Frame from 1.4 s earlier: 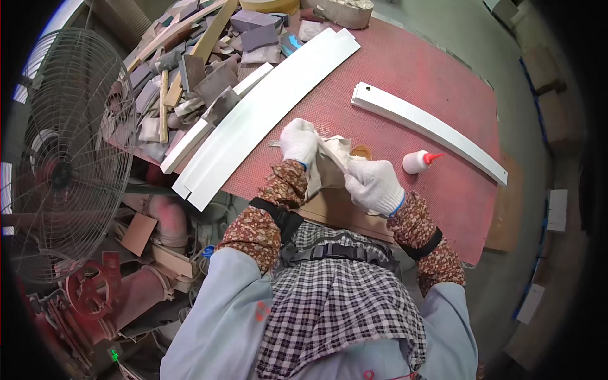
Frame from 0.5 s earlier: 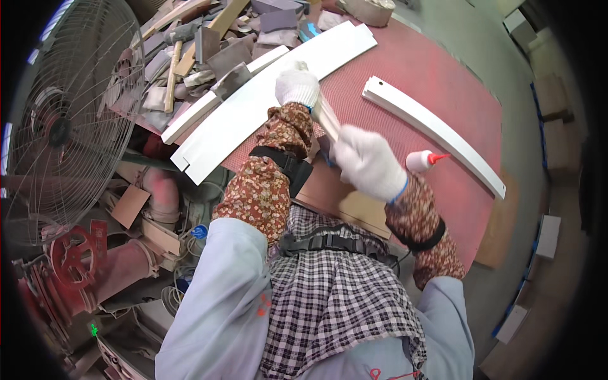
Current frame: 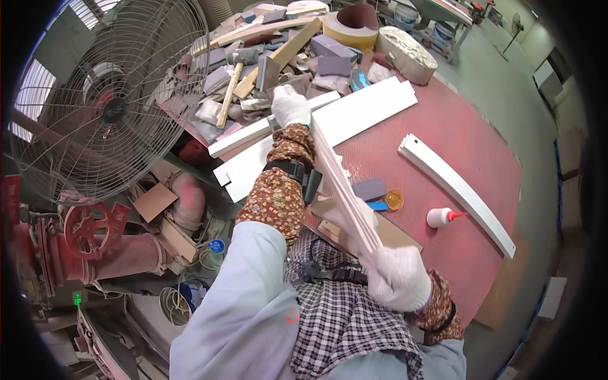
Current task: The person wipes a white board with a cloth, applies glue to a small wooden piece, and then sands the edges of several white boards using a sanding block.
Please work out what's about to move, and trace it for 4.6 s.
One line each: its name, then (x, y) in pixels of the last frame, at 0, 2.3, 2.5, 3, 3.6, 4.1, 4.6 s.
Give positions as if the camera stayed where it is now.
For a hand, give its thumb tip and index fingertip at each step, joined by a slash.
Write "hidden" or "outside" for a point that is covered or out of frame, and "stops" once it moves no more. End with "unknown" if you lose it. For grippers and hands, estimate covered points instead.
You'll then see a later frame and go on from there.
off-white cloth piece: (350, 211) (486, 333) (464, 328) (458, 338) (417, 262) (350, 242) (357, 227)
off-white cloth piece: hidden (273, 71) (240, 35) (270, 56) stops
small black-handled blade: hidden (424, 280) (424, 280) (424, 280) (424, 280) (408, 281) (416, 277)
left hand: (290, 84)/(290, 91) (274, 18)/(276, 14) outside (281, 20)/(276, 17) (365, 282)/(400, 264) (345, 242)/(358, 234) (333, 238)/(355, 212)
right hand: (366, 272)/(376, 271) (499, 369)/(497, 365) (503, 353)/(495, 357) (498, 350)/(488, 352) (382, 263)/(377, 258) (412, 284)/(420, 275) (416, 282)/(420, 281)

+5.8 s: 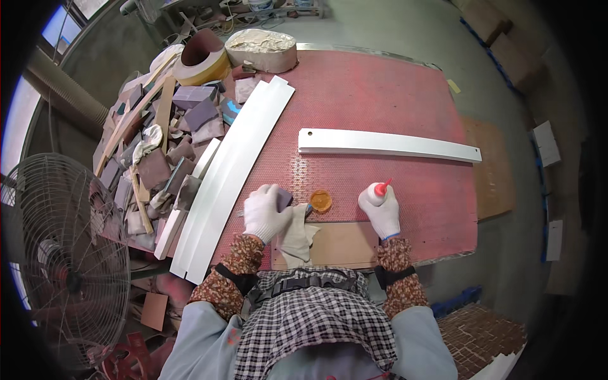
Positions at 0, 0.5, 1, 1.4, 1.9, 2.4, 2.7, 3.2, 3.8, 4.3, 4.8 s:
white glue bottle: (376, 195) (324, 287) hidden hidden hidden (317, 267) (326, 233) (334, 208) (329, 202) stops
red nozzle cap: (382, 189) (311, 295) (297, 302) (264, 308) (292, 285) (295, 277) (263, 231) (280, 230) stops
left hand: (293, 208)/(281, 190) (343, 279)/(350, 260) (343, 281)/(347, 265) (348, 260)/(341, 241) (331, 268)/(325, 252) (333, 265)/(341, 253) (306, 241)/(304, 224) (309, 251)/(309, 242) (314, 251)/(317, 249) stops
right hand: (361, 198)/(371, 189) (337, 289)/(324, 249) (335, 292)/(326, 258) (323, 270)/(331, 237) (313, 276)/(312, 244) (314, 271)/(314, 234) (323, 246)/(330, 220) (341, 225)/(350, 203) (346, 221)/(354, 199) (350, 219)/(357, 197) (351, 219)/(355, 197)

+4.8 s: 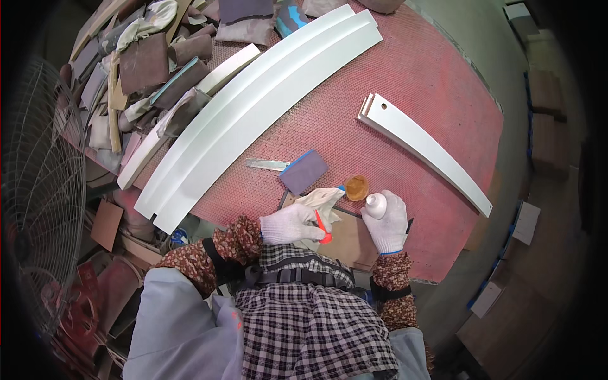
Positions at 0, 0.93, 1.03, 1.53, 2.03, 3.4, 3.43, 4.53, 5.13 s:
red nozzle cap: (323, 231) (324, 231) (324, 231) (325, 231) (324, 231) (324, 231) (324, 231) (326, 228) (324, 213)
left hand: (322, 237)/(326, 231) (326, 240)/(331, 232) (325, 239)/(331, 231) (324, 243)/(329, 235) (328, 241)/(331, 233) (323, 241)/(323, 239) (323, 241)/(324, 237) (324, 235)/(326, 235) (324, 219)/(330, 218)

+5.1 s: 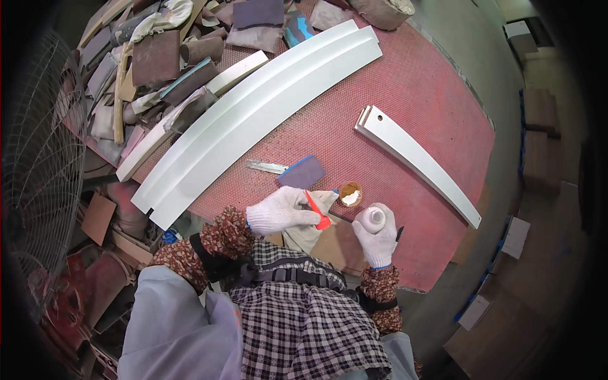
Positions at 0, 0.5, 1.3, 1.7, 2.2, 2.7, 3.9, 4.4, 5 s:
red nozzle cap: (319, 216) (320, 211) (326, 199) stops
left hand: (319, 221)/(324, 221) (319, 218)/(326, 213) (327, 202)/(329, 199) stops

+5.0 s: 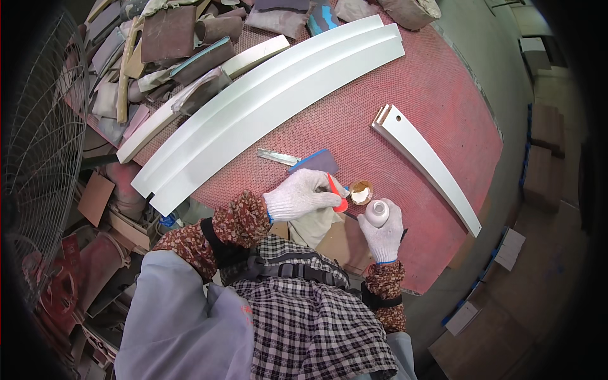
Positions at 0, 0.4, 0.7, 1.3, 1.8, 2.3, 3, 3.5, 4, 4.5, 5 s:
white glue bottle: (376, 213) (376, 215) (377, 215) (358, 218) (353, 216) (321, 223) (347, 244) (364, 240) (374, 225) (380, 242) (386, 250)
red nozzle cap: (337, 198) (338, 197) (339, 197) (356, 207) (344, 202) (316, 218) (323, 226) (363, 230) (401, 230) (420, 255) (432, 265)
left hand: (338, 200)/(341, 196) (340, 201)/(341, 196) (340, 199)/(341, 194) (355, 213)/(355, 203) (345, 216)/(346, 196) (312, 232)/(331, 214) (320, 232)/(331, 218) (345, 269)/(362, 183) (375, 246)/(392, 198) (371, 249)/(386, 232) (365, 270)/(388, 244)
right hand: (360, 217)/(382, 202) (360, 218)/(383, 202) (360, 218)/(384, 203) (337, 220)/(366, 202) (330, 221)/(355, 203) (304, 232)/(326, 206) (333, 244)/(357, 239) (341, 275)/(378, 226) (365, 261)/(414, 237) (392, 258)/(412, 246) (399, 274)/(421, 252)

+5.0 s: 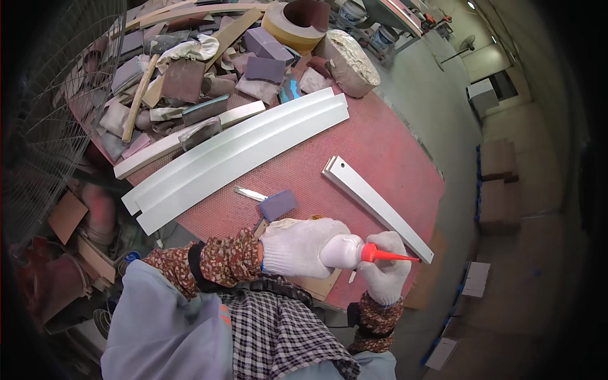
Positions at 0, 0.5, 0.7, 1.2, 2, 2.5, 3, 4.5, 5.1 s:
white glue bottle: (341, 252) (345, 246) (344, 246) (344, 247) (344, 247) (349, 249) (332, 259) (135, 285) (136, 220)
red nozzle cap: (380, 254) (383, 252) (381, 252) (379, 253) (378, 252) (385, 253) (371, 258) (131, 269) (139, 211)
left hand: (327, 270)/(342, 247) (331, 253)/(342, 231) (332, 255)/(342, 234) (330, 257)/(342, 236) (329, 255)/(338, 234) (334, 262)/(343, 243) (308, 276)/(317, 252) (147, 290)/(130, 278) (169, 289)/(158, 285)
right hand: (355, 264)/(368, 242) (355, 259)/(369, 242) (360, 263)/(373, 240) (353, 262)/(371, 242) (359, 249)/(366, 241) (363, 253)/(368, 241) (353, 265)/(359, 243) (125, 269)/(128, 270) (137, 208)/(138, 210)

